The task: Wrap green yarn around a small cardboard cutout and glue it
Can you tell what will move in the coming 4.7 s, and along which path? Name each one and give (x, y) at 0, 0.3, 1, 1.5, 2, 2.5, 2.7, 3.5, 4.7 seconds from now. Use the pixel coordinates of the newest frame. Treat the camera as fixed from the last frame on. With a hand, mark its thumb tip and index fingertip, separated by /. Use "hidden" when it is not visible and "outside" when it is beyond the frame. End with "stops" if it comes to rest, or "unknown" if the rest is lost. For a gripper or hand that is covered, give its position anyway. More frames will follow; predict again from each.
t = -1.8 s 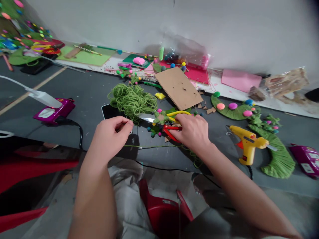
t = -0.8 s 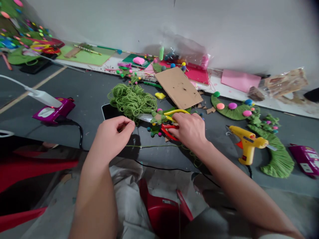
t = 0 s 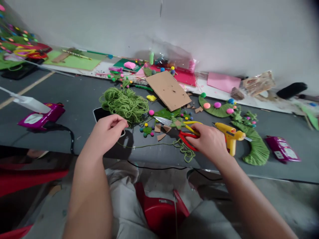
scissors with red and yellow handles: (180, 128) (197, 133) (195, 134) (197, 137) stops
small yarn-wrapped cardboard star: (177, 123) (194, 127) (193, 128) (190, 125) (190, 125) (190, 124) (190, 124) (196, 129) (193, 127)
loose bundle of green yarn: (125, 104) (130, 102) (145, 95) stops
right hand: (188, 134)/(192, 132) (204, 140)/(207, 138) (201, 137)/(200, 133) (197, 130)/(190, 127) (197, 132)/(193, 133) (195, 132)/(197, 136) (195, 132)/(196, 133) (201, 131)/(201, 132) (229, 142)/(240, 152)

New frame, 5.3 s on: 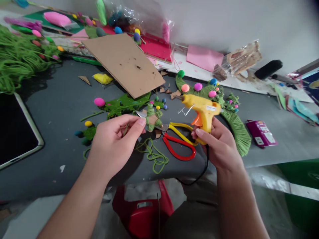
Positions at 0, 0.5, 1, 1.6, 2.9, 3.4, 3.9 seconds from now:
yellow hot glue gun: (203, 111) (194, 123) (189, 133) stops
right hand: (197, 129)/(199, 120) (183, 134)/(178, 134) (176, 142)/(173, 141) (175, 141)/(167, 134) (174, 142)/(166, 136) (175, 139)/(169, 136) (176, 140)/(169, 132)

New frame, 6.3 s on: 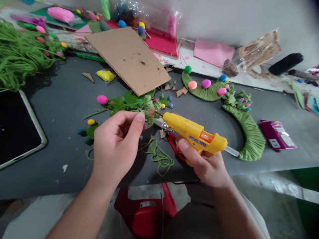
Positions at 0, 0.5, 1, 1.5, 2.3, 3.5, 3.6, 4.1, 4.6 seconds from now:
small yarn-wrapped cardboard star: (151, 111) (150, 110) (150, 109) (154, 111) (150, 109) (165, 114) (169, 119) (174, 119) (159, 114)
yellow hot glue gun: (195, 135) (194, 137) (194, 139) (194, 140) (215, 132) (219, 119) stops
cut strand of green yarn: (159, 155) (159, 156) (159, 156) (159, 156) (159, 156) (157, 159) (148, 149) (145, 184) (158, 159)
left hand: (142, 117)/(145, 125) (141, 118)/(144, 124) (141, 116)/(143, 123) (144, 119)/(147, 126) (140, 117)/(142, 124) (142, 121)/(146, 121) (142, 127)/(145, 122) (155, 127)/(155, 123) (147, 120)/(148, 120)
right hand: (177, 146)/(172, 137) (177, 147)/(170, 133) (175, 151)/(169, 139) (176, 150)/(171, 149) (194, 138)/(189, 131) (176, 160)/(174, 150) (146, 157)/(143, 133) (135, 153)/(136, 151) (185, 134)/(185, 145)

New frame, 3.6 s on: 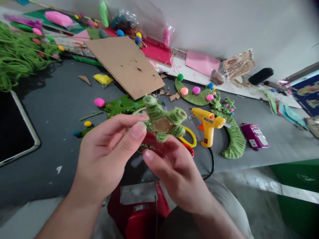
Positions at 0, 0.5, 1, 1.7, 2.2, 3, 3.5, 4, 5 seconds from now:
small yarn-wrapped cardboard star: (163, 121) (168, 122) (155, 117) (151, 115) (151, 121) (150, 130) (156, 140) stops
cut strand of green yarn: (146, 147) (142, 178) (153, 158) (148, 159) (147, 159) (153, 158) (158, 160) stops
left hand: (140, 128)/(143, 124) (151, 128)/(151, 125) (144, 123)/(144, 122) (142, 122)/(143, 121) unknown
right hand: (143, 154)/(141, 134) (134, 152)/(134, 151) (177, 135)/(178, 145) (152, 146)/(150, 139) (153, 144)/(149, 140) (173, 134)/(174, 138) (168, 142)/(167, 147) (167, 142)/(167, 148) (161, 142)/(161, 142)

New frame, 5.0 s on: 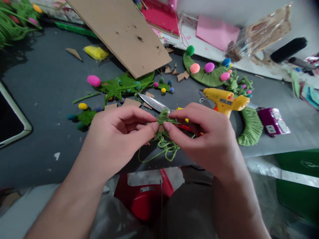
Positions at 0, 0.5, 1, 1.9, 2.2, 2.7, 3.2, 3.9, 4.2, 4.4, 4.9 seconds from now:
small yarn-wrapped cardboard star: (163, 123) (164, 123) (163, 125) (163, 124) (162, 124) (162, 128) (158, 129) (158, 128) (159, 124) (158, 127) (158, 123)
left hand: (159, 125)/(157, 121) (159, 126)/(158, 122) (158, 126)/(157, 122) (158, 127)/(157, 122) (157, 124)/(155, 122) (163, 128)/(159, 117) (157, 127)/(157, 121) (159, 127)/(157, 118) (159, 124)/(156, 115) (160, 127)/(157, 116) (157, 124)/(155, 110)
right hand: (170, 125)/(169, 126) (168, 126)/(169, 127) (173, 124)/(169, 122) (162, 123)/(167, 126) (169, 116)/(170, 127) (169, 122)/(167, 123) (165, 124)/(165, 124) (158, 122)/(164, 126) (163, 119)/(165, 122) (159, 124)/(164, 128) (168, 115)/(167, 127)

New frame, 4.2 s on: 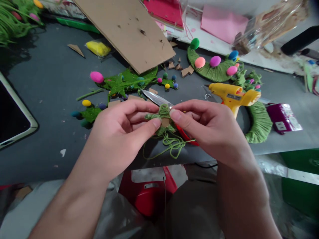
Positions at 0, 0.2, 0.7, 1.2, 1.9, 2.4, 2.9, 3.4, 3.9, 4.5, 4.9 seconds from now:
small yarn-wrapped cardboard star: (164, 120) (163, 123) (163, 120) (164, 123) (161, 118) (165, 118) (164, 118) (160, 117) (159, 115) (162, 118) (163, 117)
left hand: (164, 121)/(160, 112) (165, 123)/(162, 112) (162, 120)/(159, 106) (167, 123)/(164, 116) (167, 122)/(161, 113) (169, 124)/(166, 112) (169, 123)/(164, 112) (160, 117)/(158, 107) (164, 116)/(161, 104) (163, 118)/(162, 110) (164, 118)/(162, 111)
right hand: (169, 114)/(170, 119) (164, 120)/(169, 124) (174, 111)/(172, 123) (175, 118)/(173, 118) (169, 117)/(177, 117) (165, 115)/(169, 112) (165, 117)/(166, 115) (170, 117)/(170, 115) (171, 118)/(171, 121) (176, 121)/(173, 124) (167, 116)/(171, 114)

